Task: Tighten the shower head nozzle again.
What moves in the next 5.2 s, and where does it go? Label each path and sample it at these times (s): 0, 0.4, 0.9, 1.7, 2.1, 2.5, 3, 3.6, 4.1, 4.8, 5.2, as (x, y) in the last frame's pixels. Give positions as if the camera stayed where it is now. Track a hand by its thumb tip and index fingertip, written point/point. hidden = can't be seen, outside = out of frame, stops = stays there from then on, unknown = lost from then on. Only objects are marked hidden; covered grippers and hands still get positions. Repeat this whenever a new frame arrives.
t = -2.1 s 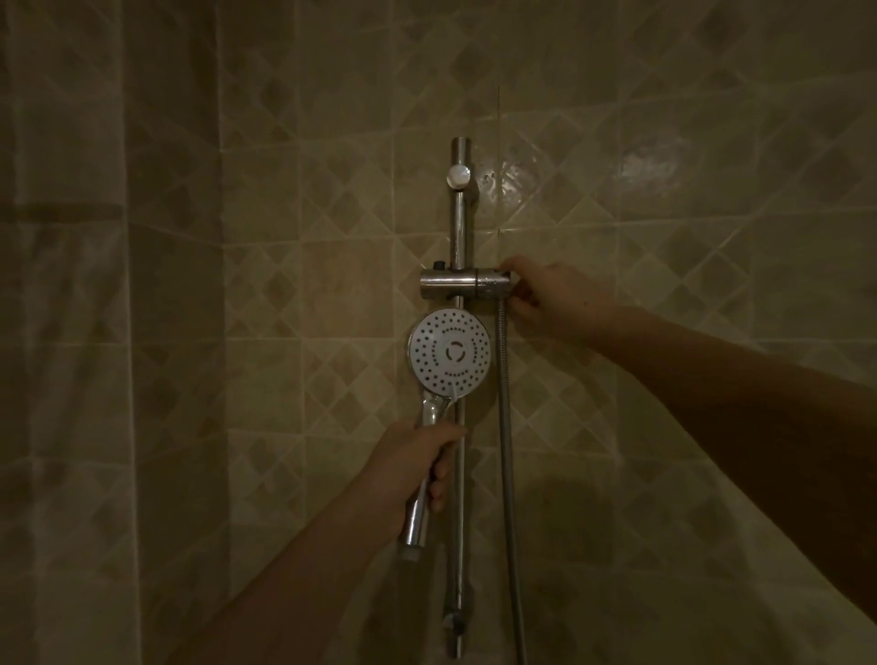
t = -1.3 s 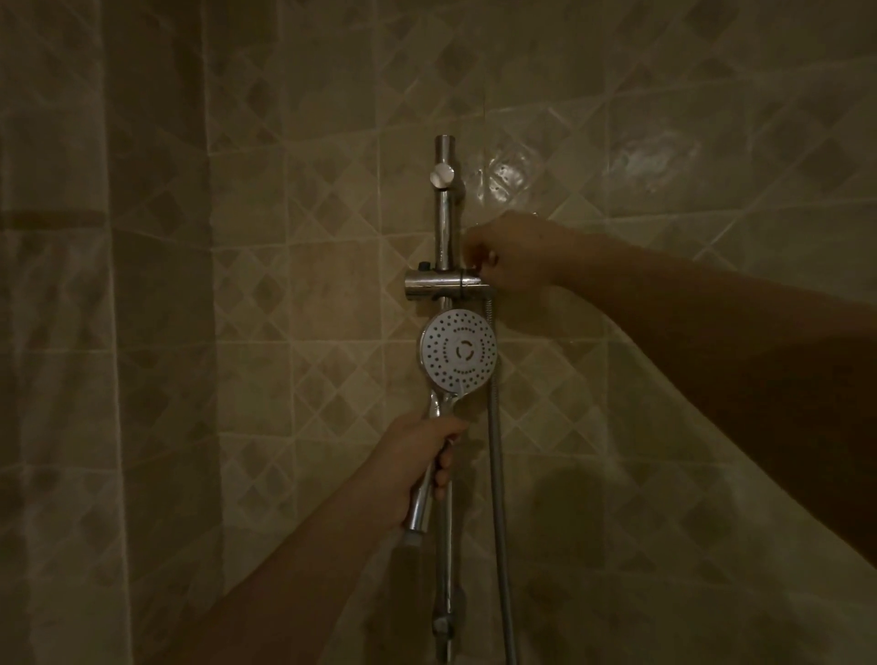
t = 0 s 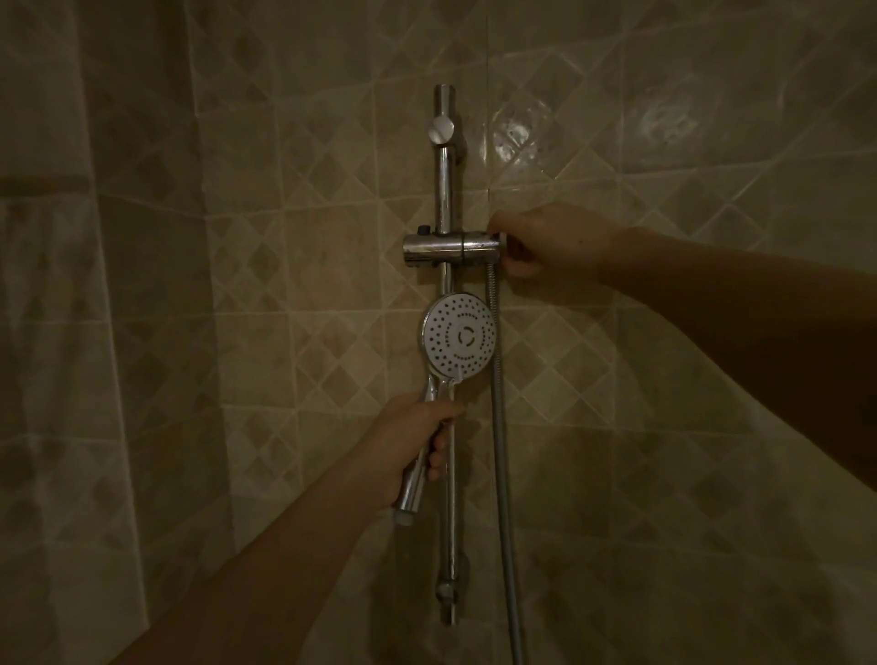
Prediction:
chrome handheld shower head: (441, 381) (434, 366) (409, 383) outside outside outside outside outside outside outside outside
flexible metal shower hose: (502, 452) (487, 407) (518, 426) outside outside outside outside outside outside outside outside
left hand: (462, 408)/(449, 420) (459, 391)/(448, 407) (438, 408)/(428, 426) outside outside outside outside outside outside outside outside
right hand: (503, 260)/(493, 242) (512, 194)/(518, 167) (540, 205)/(568, 179) outside outside outside outside outside outside outside outside

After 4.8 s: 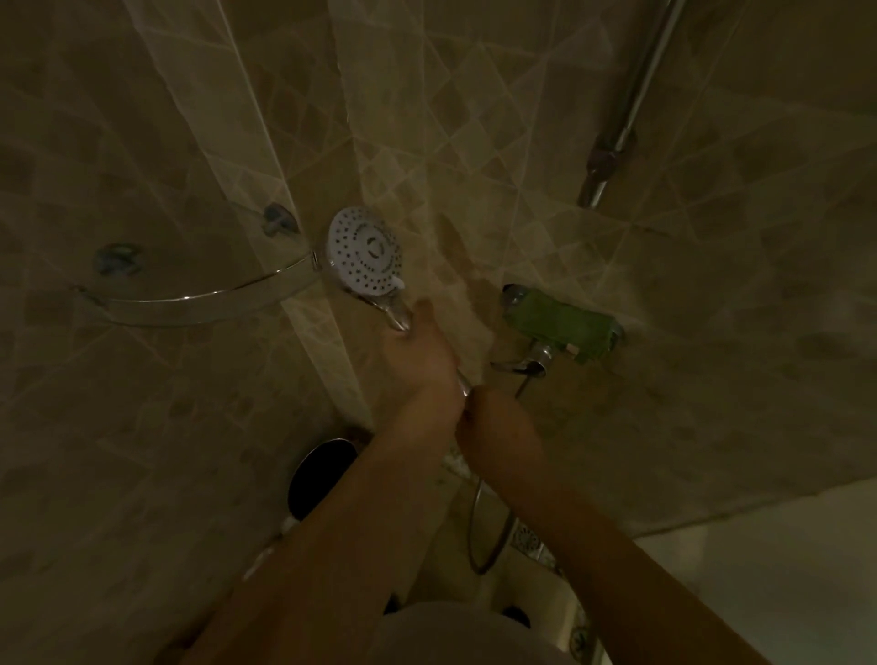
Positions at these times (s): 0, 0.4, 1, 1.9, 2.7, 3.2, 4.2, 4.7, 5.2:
chrome handheld shower head: (392, 307) (393, 291) (405, 296) (414, 286) (408, 289) (391, 317) (384, 328) (402, 317) (400, 315)
flexible metal shower hose: (480, 565) (516, 522) (477, 551) (501, 532) (500, 527) (492, 523) (497, 533) (487, 523) (489, 530)
left hand: (425, 299)/(429, 309) (447, 301)/(441, 312) (451, 298)/(450, 308) (459, 293)/(439, 317) (457, 302)/(438, 315) (442, 311)/(425, 326) (442, 332)/(440, 338) (444, 326)/(440, 333) (444, 324)/(440, 332)
right hand: (463, 407)/(470, 428) (464, 397)/(472, 411) (458, 391)/(465, 408) (439, 423)/(475, 420) (437, 408)/(453, 417) (434, 428)/(448, 436) (455, 420)/(458, 431) (441, 420)/(451, 433) (441, 421)/(449, 436)

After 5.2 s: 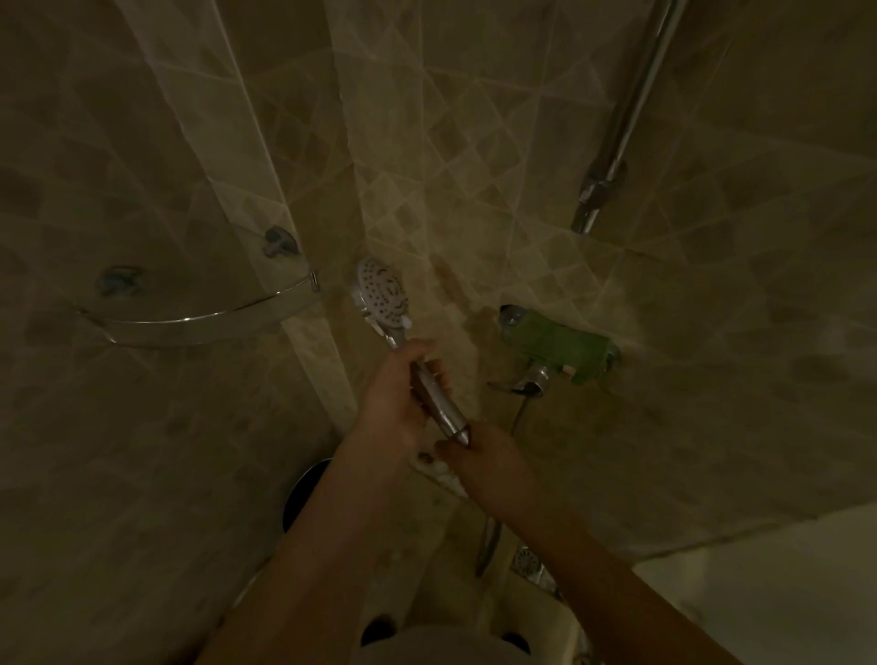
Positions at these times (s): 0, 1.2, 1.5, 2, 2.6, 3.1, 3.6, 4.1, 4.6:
chrome handheld shower head: (397, 337) (378, 355) (368, 358) (364, 358) (363, 361) (372, 366) (400, 327) (549, 99) (483, 201)
flexible metal shower hose: (485, 555) (484, 556) (483, 563) (482, 563) (483, 561) (488, 573) (487, 533) (564, 437) (584, 480)
left hand: (440, 346)/(437, 354) (426, 357)/(423, 366) (419, 359)/(409, 375) (422, 355)/(397, 390) (421, 359)/(397, 386) (414, 346)/(410, 372) (447, 321)/(435, 346) (618, 131)/(605, 173) (561, 218)/(548, 233)
right hand: (437, 443)/(445, 459) (427, 450)/(429, 456) (421, 462)/(425, 460) (413, 488)/(444, 488) (416, 482)/(430, 490) (431, 464)/(440, 480) (441, 431)/(441, 443) (535, 295)/(532, 288) (515, 330)/(503, 289)

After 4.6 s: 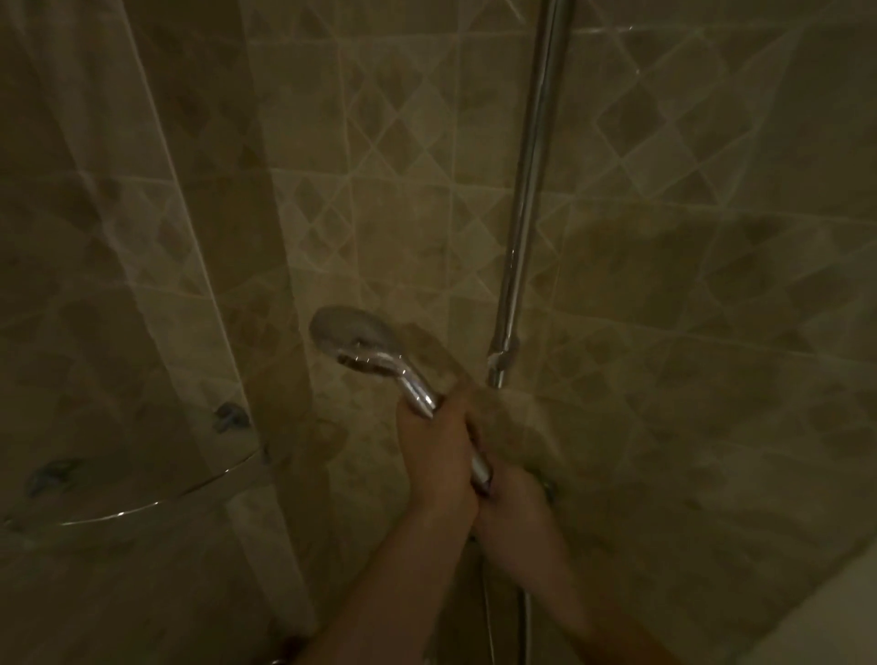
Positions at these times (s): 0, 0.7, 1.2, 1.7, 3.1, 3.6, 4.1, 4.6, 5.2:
chrome handheld shower head: (411, 381) (334, 473) (310, 518) (312, 550) (298, 510) (308, 479) (359, 454) (370, 446) (352, 466)
flexible metal shower hose: (525, 624) outside outside outside outside outside outside outside outside
left hand: (470, 389)/(464, 400) (381, 479)/(377, 526) (370, 538)/(348, 582) (367, 567)/(352, 606) (350, 530)/(339, 542) (359, 497)/(351, 510) (404, 457)/(398, 476) (419, 452)/(401, 475) (398, 475)/(387, 497)
right hand: (449, 485)/(434, 451) (466, 524)/(472, 523) (456, 525)/(456, 525) (465, 535)/(461, 538) (452, 533)/(453, 539) (477, 549)/(476, 563) (417, 570)/(417, 552) (410, 545)/(419, 558) (462, 532)/(457, 525)

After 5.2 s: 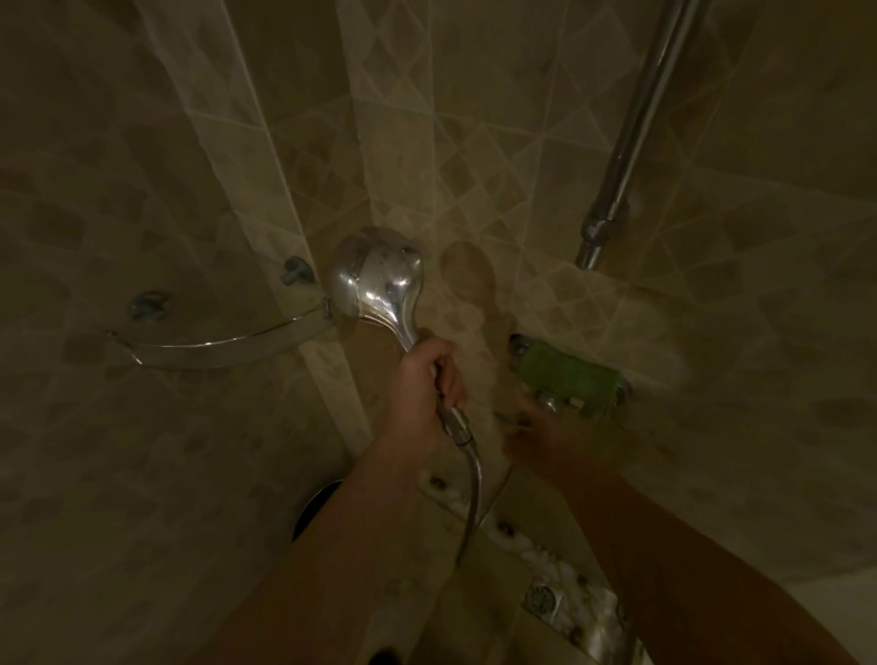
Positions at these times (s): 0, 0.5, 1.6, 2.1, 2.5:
chrome handheld shower head: (406, 333) (372, 330) (356, 322) (357, 324) (345, 317)
flexible metal shower hose: (463, 548) (462, 560) (439, 523) (446, 529) (431, 542)
left hand: (455, 350)/(440, 370) (425, 349)/(410, 365) (406, 340)/(389, 357) (405, 338)/(394, 359) (395, 332)/(386, 350)
right hand: (517, 417)/(513, 409) (513, 410)/(512, 406) (526, 412)/(532, 417) (523, 416)/(527, 426) (507, 419)/(517, 419)

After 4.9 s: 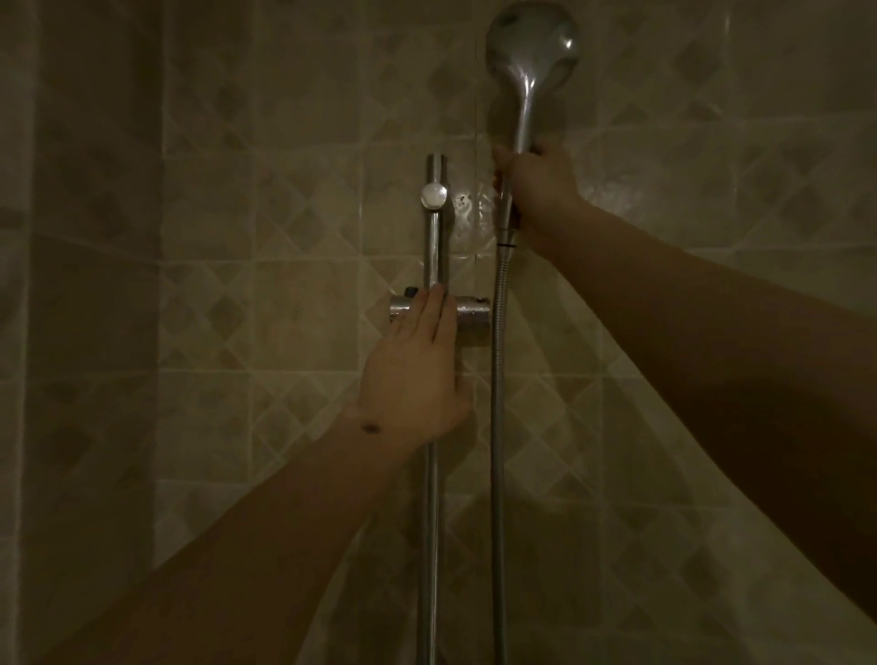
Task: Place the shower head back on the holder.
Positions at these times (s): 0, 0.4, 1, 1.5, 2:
chrome handheld shower head: (525, 117) (485, 148) (505, 163) (480, 161) (484, 180)
flexible metal shower hose: (497, 459) (498, 456) (496, 454) (502, 471) (484, 497)
right hand: (495, 152)/(505, 154) (465, 181)/(475, 187) (481, 187)/(485, 193) (452, 186)/(461, 189) (460, 225)/(468, 230)

